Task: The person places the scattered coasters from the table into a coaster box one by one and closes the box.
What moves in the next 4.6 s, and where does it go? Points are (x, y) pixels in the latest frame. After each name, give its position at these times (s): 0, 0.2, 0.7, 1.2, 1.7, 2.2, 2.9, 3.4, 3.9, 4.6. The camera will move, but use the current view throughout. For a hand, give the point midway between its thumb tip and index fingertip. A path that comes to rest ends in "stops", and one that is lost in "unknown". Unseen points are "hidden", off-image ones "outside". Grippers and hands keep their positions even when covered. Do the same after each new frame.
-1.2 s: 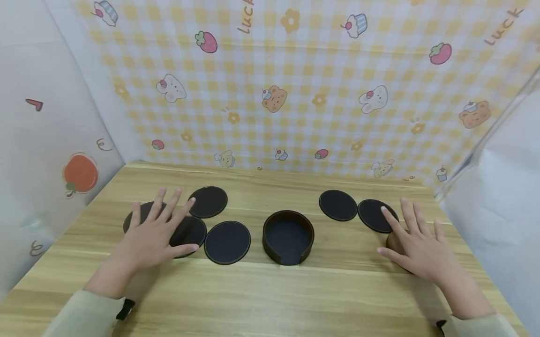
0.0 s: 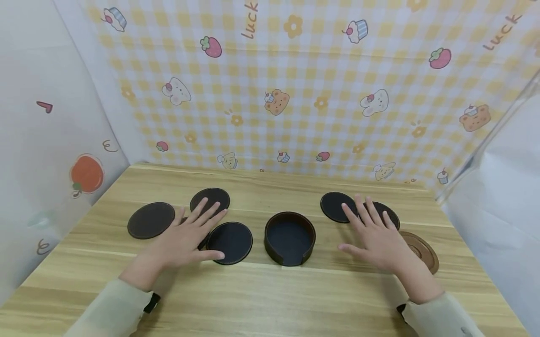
round black coaster: (229, 242) (229, 242) (229, 242) (229, 242) (229, 242) (233, 241) (236, 239) (245, 235) (260, 231) (279, 232)
left hand: (222, 233) (224, 236) (229, 240) (230, 242) (231, 244) (233, 243) (235, 243) (245, 238) (259, 234) (277, 235)
right hand: (339, 225) (330, 228) (313, 233) (308, 233) (303, 235) stops

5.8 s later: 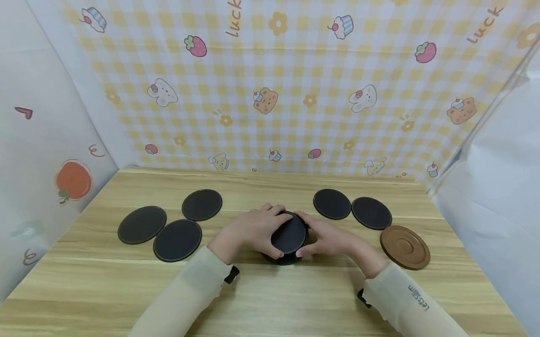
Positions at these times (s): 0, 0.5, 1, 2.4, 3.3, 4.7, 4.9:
round black coaster: (202, 205) (202, 205) (202, 205) (202, 205) (205, 204) (211, 210) (212, 212)
left hand: (286, 236) (284, 235) (270, 232) (205, 209) (202, 207) (208, 214) (210, 216)

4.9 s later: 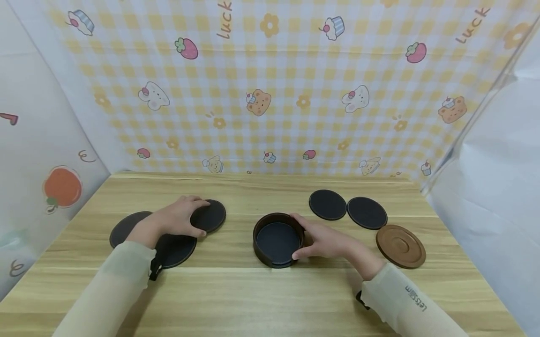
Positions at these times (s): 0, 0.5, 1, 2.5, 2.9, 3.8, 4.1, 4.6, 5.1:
round black coaster: (207, 216) (210, 221) (214, 226) (255, 231) (267, 233) (281, 234) (281, 235) (279, 235) (279, 240)
left hand: (204, 220) (206, 224) (212, 230) (253, 235) (265, 237) (279, 239) (279, 239) (275, 239) (270, 239)

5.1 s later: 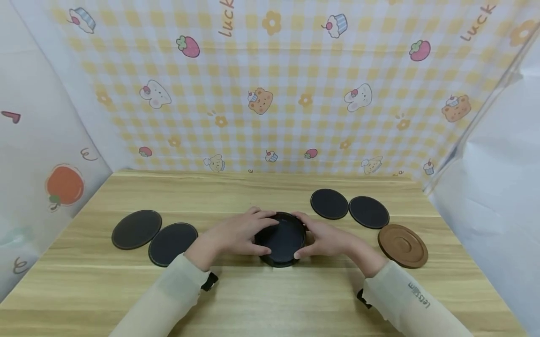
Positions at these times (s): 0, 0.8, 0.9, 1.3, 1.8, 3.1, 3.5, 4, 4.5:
round black coaster: (173, 243) (173, 243) (173, 243) (173, 243) (173, 243) (181, 246) (181, 244) (183, 242) (193, 240)
left hand: (272, 238) (230, 235) (223, 235) (195, 234) (172, 242) (173, 249) (173, 248) (174, 248) (182, 245)

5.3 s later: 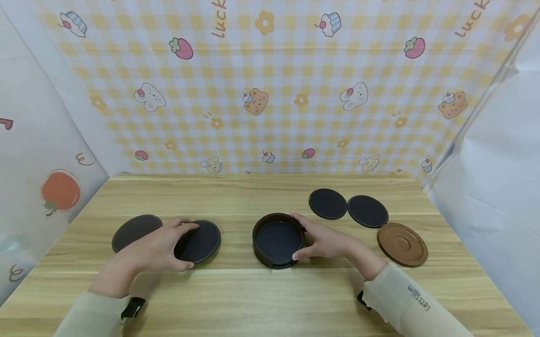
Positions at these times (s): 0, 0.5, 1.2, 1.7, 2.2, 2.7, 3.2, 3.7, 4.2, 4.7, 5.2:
round black coaster: (197, 242) (209, 240) (225, 237) (241, 236) (255, 233) (268, 233) (274, 234) (279, 235) (278, 235) (278, 240) (277, 241)
left hand: (192, 246) (205, 245) (221, 242) (238, 240) (253, 237) (265, 237) unknown

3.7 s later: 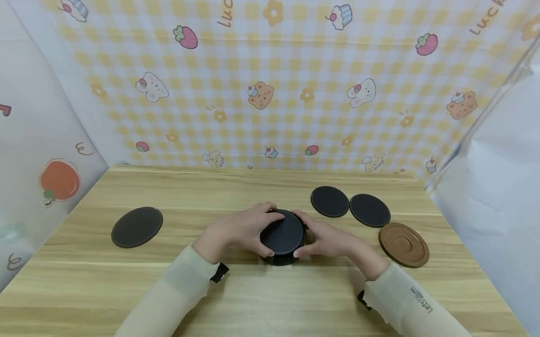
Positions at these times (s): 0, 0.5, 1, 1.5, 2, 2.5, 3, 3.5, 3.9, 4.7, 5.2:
round black coaster: (137, 227) (137, 227) (137, 227) (137, 227) (137, 227) (137, 227) (139, 227) (140, 227) (141, 229) (148, 230) (155, 232)
left hand: (277, 236) (275, 236) (269, 234) (231, 230) (174, 229) (149, 231) (139, 229) (137, 230) (136, 232) (143, 232) (151, 234)

